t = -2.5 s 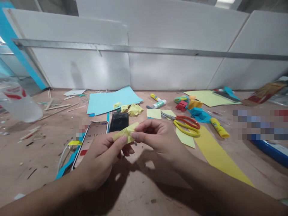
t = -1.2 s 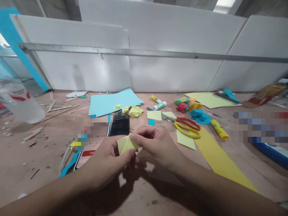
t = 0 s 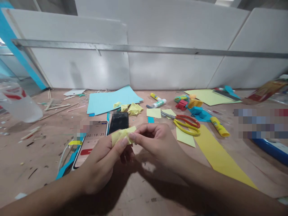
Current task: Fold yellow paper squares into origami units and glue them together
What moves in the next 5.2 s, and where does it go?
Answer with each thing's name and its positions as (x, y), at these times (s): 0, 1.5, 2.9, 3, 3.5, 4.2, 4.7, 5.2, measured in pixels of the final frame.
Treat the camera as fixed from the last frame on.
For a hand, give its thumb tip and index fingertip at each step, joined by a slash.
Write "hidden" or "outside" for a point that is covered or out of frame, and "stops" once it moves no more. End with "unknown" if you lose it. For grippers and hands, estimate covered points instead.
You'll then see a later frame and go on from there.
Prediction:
left hand: (130, 136)/(133, 155) (126, 133)/(128, 150) (118, 128)/(119, 136) (120, 129)/(121, 138) (125, 128)/(121, 125) (127, 130)/(120, 117) (131, 135)/(122, 119) (130, 134)/(122, 121)
right hand: (128, 134)/(133, 143) (125, 144)/(134, 132) (133, 127)/(129, 123) (127, 138)/(126, 132) (137, 136)/(131, 141) (131, 134)/(133, 132) (130, 134)/(135, 130) (130, 135)/(136, 132)

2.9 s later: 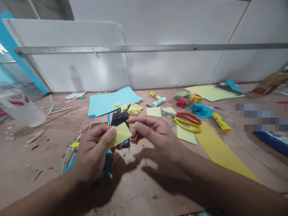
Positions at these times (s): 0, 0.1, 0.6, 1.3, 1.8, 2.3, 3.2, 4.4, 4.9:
folded yellow paper square: (121, 134) (123, 134) (126, 139) (121, 131) (122, 133) (121, 133) (121, 136) (121, 135) (121, 131)
left hand: (117, 128)/(118, 137) (119, 130)/(120, 138) (124, 128)/(120, 126) (127, 130)/(119, 118) (129, 135)/(121, 119) (129, 133)/(121, 121) (126, 134)/(123, 129) (132, 135)/(120, 123) (126, 135)/(118, 114)
right hand: (131, 127)/(128, 123) (125, 138)/(125, 132) (136, 135)/(130, 140) (130, 133)/(132, 132) (129, 134)/(134, 130) (129, 135)/(134, 132) (127, 137)/(128, 130) (128, 135)/(126, 122) (129, 132)/(124, 122)

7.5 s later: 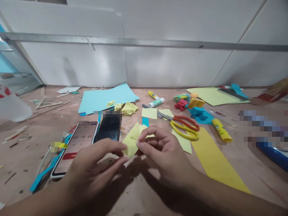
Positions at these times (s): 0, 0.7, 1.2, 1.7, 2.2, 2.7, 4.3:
folded yellow paper square: (132, 141) (129, 145) (130, 144) (131, 143) (131, 143) (129, 143) (128, 164)
right hand: (134, 141)/(139, 139) (128, 155)/(132, 156) (125, 153)/(133, 151) (124, 159)/(136, 152) (124, 157)/(135, 150) (123, 157)/(129, 145) (125, 165)/(129, 154)

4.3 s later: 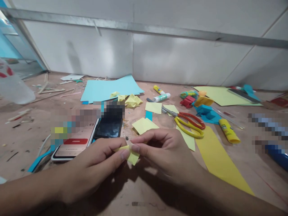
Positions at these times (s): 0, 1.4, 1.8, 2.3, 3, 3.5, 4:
folded yellow paper square: (131, 154) (126, 135) (128, 132) (125, 138) (127, 145) (128, 152) (132, 133)
left hand: (135, 148)/(130, 169) (127, 140)/(124, 153) (128, 139)/(121, 161) (134, 149)/(127, 179) (131, 146)/(133, 161) (126, 137)/(124, 152) (126, 136)/(126, 141)
right hand: (127, 155)/(133, 144) (123, 150)/(128, 157) (127, 144)/(136, 146) (132, 144)/(130, 136) (129, 140)/(132, 147) (132, 140)/(131, 149) (135, 138)/(141, 135)

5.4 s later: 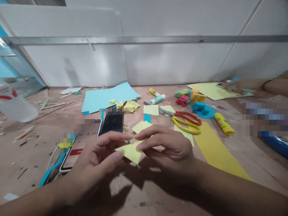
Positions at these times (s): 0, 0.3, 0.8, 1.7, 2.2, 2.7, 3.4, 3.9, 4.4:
folded yellow paper square: (132, 151) (132, 148) (131, 152) (129, 142) (128, 134) (131, 144) (131, 159) (129, 136) (132, 139)
left hand: (129, 149)/(132, 142) (131, 146)/(130, 144) (131, 144)/(130, 148) (131, 147)/(126, 140) (132, 145)/(131, 137) (128, 136)/(125, 142) (128, 146)/(127, 128) (131, 156)/(129, 149) (129, 149)/(125, 152)
right hand: (140, 147)/(137, 151) (135, 142)/(131, 137) (128, 146)/(130, 146) (132, 140)/(131, 143) (132, 142)/(132, 140) (129, 158)/(129, 132) (129, 150)/(127, 138) (132, 143)/(132, 135) (132, 153)/(134, 146)

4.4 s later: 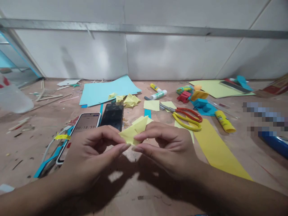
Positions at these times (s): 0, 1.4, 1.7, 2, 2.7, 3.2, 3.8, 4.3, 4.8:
folded yellow paper square: (133, 133) (130, 131) (131, 131) (130, 131) (129, 129) (129, 132) (127, 131) (129, 135) (129, 132)
left hand: (129, 143)/(125, 146) (128, 140)/(121, 132) (131, 142)/(126, 144) (130, 141)/(123, 146) (127, 135)/(116, 116) (128, 139)/(120, 117) (123, 135)/(126, 128) (132, 151)/(130, 142) (123, 142)/(124, 146)
right hand: (132, 147)/(135, 140) (133, 138)/(133, 136) (137, 138)/(130, 138) (132, 145)/(128, 137) (132, 137)/(131, 134) (132, 138)/(134, 136) (135, 137)/(130, 132) (131, 142)/(130, 137) (131, 144)/(130, 144)

